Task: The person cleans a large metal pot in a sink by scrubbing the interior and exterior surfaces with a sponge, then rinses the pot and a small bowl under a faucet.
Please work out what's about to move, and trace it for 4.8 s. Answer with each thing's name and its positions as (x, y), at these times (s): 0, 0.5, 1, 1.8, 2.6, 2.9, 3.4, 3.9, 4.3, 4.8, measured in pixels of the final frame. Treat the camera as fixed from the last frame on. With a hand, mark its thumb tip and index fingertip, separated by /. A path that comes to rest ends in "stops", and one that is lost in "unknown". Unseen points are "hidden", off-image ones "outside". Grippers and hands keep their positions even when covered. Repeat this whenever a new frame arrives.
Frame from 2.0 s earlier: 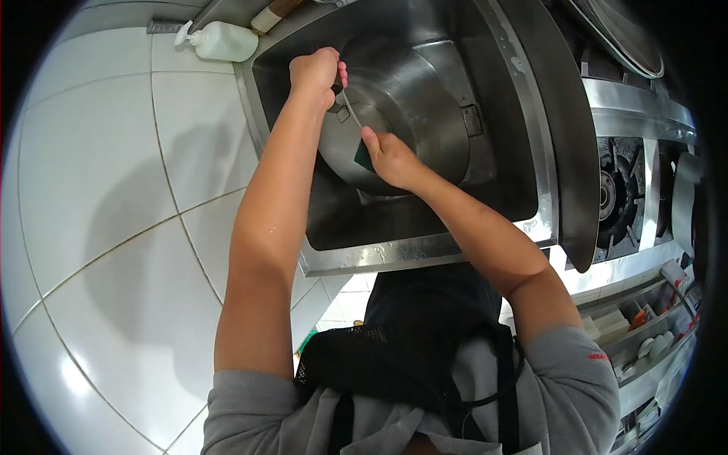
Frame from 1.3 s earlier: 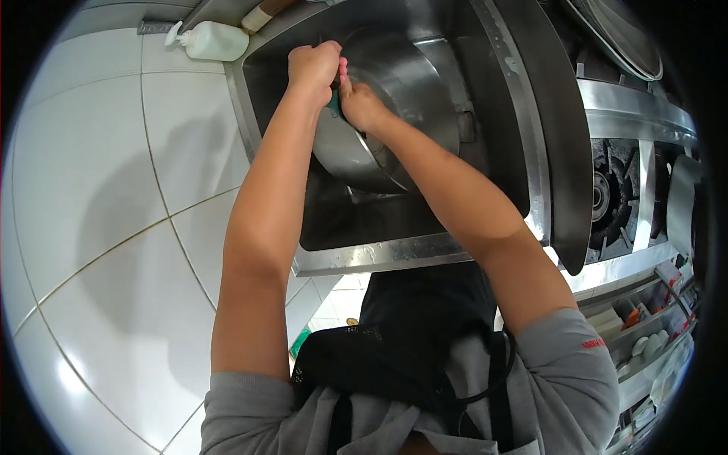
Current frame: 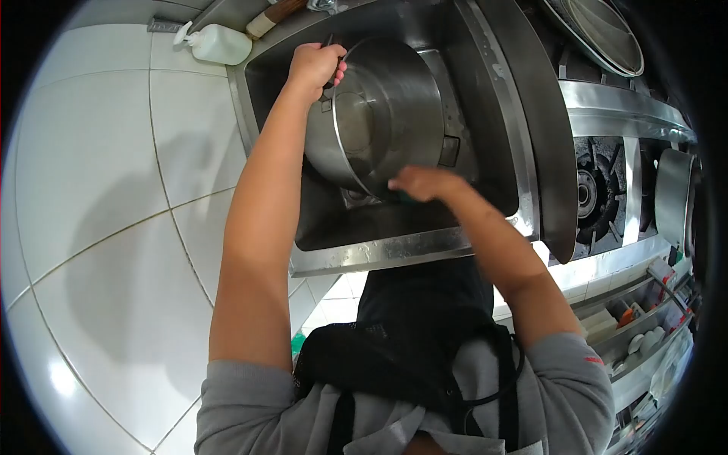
large metal pot: (374, 118) (375, 116) (376, 115) (382, 119) (380, 138) (377, 124) (369, 142) (393, 147) (389, 139) (381, 138)
green scouring sponge: (398, 195) hidden hidden (405, 155) (376, 90) (389, 126) (434, 125) (332, 98) (367, 81) (400, 68)

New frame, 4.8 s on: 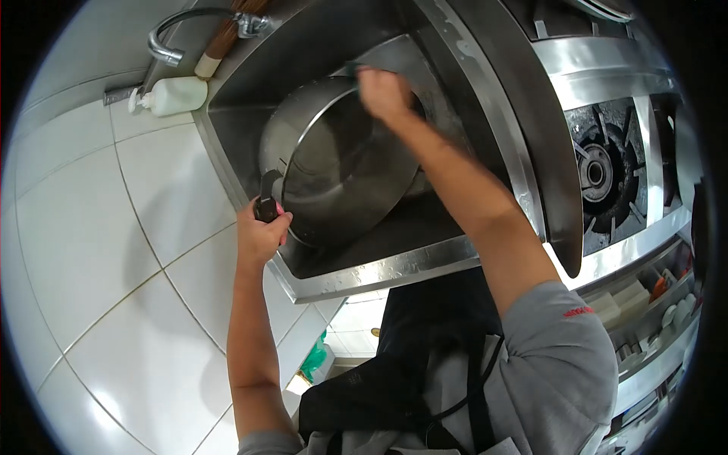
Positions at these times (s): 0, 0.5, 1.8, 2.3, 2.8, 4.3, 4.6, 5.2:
large metal pot: (341, 159) (329, 162) (322, 176) (296, 95) (312, 126) (292, 165) (291, 172) (282, 179)
green scouring sponge: (353, 72) (366, 73) (344, 93) outside outside (282, 130) (247, 149) (254, 114)
left hand: (287, 211)/(278, 214) (293, 216)/(284, 218) (297, 217)/(293, 210) (313, 147)/(323, 138) (339, 211)/(339, 208) (267, 216)/(267, 225) (270, 218)/(268, 226) (271, 223)/(266, 225)
right hand: (364, 67)/(368, 78) (370, 68)/(375, 81) (350, 95)/(343, 79) outside outside (283, 129)/(264, 110) (254, 155)/(233, 135) (239, 117)/(231, 102)

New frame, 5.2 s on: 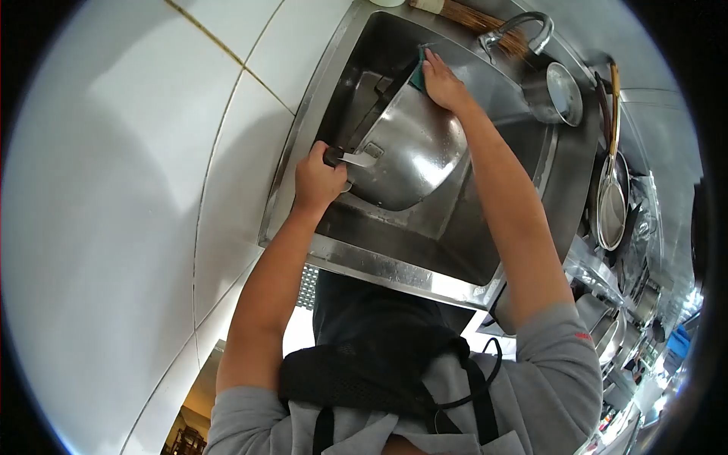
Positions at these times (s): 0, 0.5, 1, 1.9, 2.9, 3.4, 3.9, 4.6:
large metal pot: (405, 142) (417, 135) (416, 133) (420, 139) (484, 169) (448, 159) (441, 158) (446, 142)
green scouring sponge: (420, 75) (447, 87) (449, 93) (456, 167) (560, 81) (568, 78) (472, 157) (436, 156)
left hand: (339, 155)/(330, 152) (342, 153)/(332, 152) (340, 152)/(330, 151) (341, 152)/(329, 148) (474, 149)/(461, 158) (406, 154)/(393, 167) (402, 144)/(386, 154) (393, 151)/(381, 165)
right hand: (415, 62)/(416, 45) (451, 75)/(448, 69) (455, 82)/(451, 72) (440, 173)/(469, 156) (561, 83)/(564, 76) (575, 79)/(574, 76) (459, 172)/(475, 144) (422, 168)/(435, 132)

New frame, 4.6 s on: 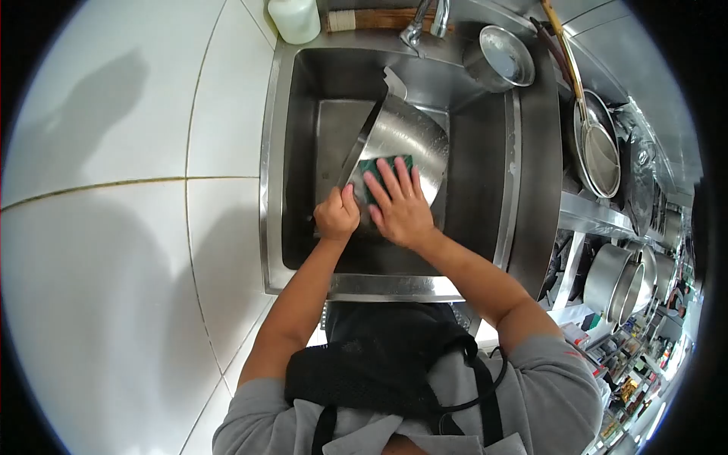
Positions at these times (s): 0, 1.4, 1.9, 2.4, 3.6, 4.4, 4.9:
large metal pot: (397, 155) (394, 188) (392, 188) (395, 172) (399, 177) (413, 160) (407, 167)
green scouring sponge: (384, 175) (380, 142) (375, 148) (412, 136) (450, 179) (492, 42) (431, 133)
left hand: (349, 181)/(344, 197) (350, 186)/(346, 198) (351, 188)/(349, 200) (350, 186)/(348, 198) (399, 110)/(381, 112) (400, 151)/(388, 165) (403, 150)/(389, 162)
right hand: (377, 190)/(376, 154) (366, 147)/(364, 125) (369, 161)/(367, 127) (401, 149)/(406, 120) (453, 193)/(455, 169) (490, 36)/(494, 33) (425, 130)/(440, 126)

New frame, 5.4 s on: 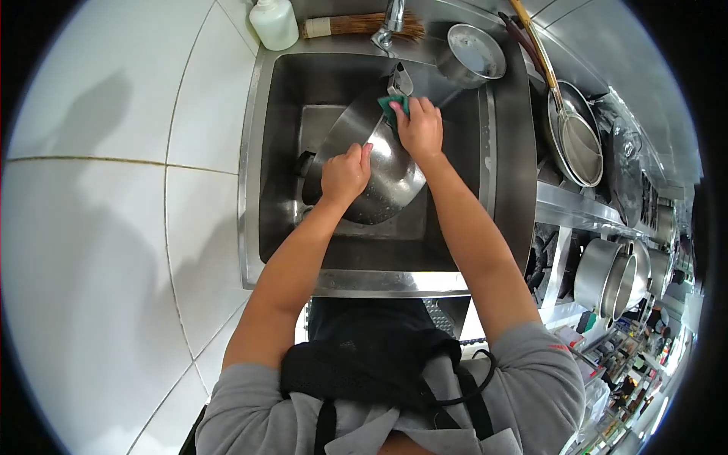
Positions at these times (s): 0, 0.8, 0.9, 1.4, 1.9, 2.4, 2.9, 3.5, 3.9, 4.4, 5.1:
large metal pot: (375, 160) (375, 158) (376, 159) (382, 158) (393, 153) (402, 151) (395, 149) (403, 146) (399, 152) (386, 171) (395, 159)
green scouring sponge: (392, 108) (385, 86) (388, 88) (417, 130) (391, 179) (395, 176) (404, 148) (396, 167) (427, 124) (402, 144) (387, 141)
left hand: (371, 146)/(357, 160) (370, 138)/(356, 153) (371, 141)/(357, 156) (370, 139)/(357, 155) (370, 142)/(357, 156) (371, 141)/(358, 155) (373, 140)/(361, 154) (372, 142)/(362, 156) (373, 142)/(363, 155) (365, 136)/(361, 156) (370, 134)/(361, 143)
right hand: (391, 103)/(407, 106) (384, 80)/(398, 87) (387, 84)/(401, 92) (416, 123)/(424, 121) (390, 199)/(396, 170) (384, 202)/(387, 174) (406, 150)/(416, 125) (385, 187)/(395, 157) (431, 118)/(435, 109) (395, 150)/(417, 127) (367, 157)/(378, 132)

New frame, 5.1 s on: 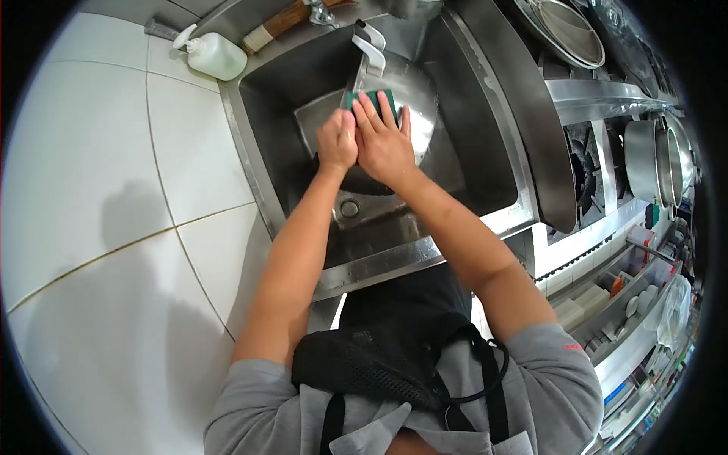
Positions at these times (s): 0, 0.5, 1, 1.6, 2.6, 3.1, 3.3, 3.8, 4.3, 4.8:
large metal pot: (389, 119) (385, 115) (381, 125) (388, 109) (393, 133) (398, 142) (395, 144) (379, 145) (372, 140) (368, 129)
green scouring sponge: (371, 106) (374, 118) (372, 74) (376, 128) (432, 57) outside outside outside (388, 162) (390, 142)
left hand: (350, 107)/(350, 120) (342, 102)/(351, 117) (343, 102)/(350, 117) (338, 99)/(343, 119) (350, 182)/(341, 194) (371, 101)/(354, 118) (350, 113)/(343, 141) (345, 103)/(332, 133) (347, 71)/(335, 98) (336, 60)/(334, 86)
right hand: (360, 131)/(358, 101) (360, 145)/(353, 114) (357, 96)/(364, 68) (361, 159)/(357, 125) (435, 56)/(432, 51) outside outside outside (401, 187)/(380, 163) (397, 163)/(376, 134)

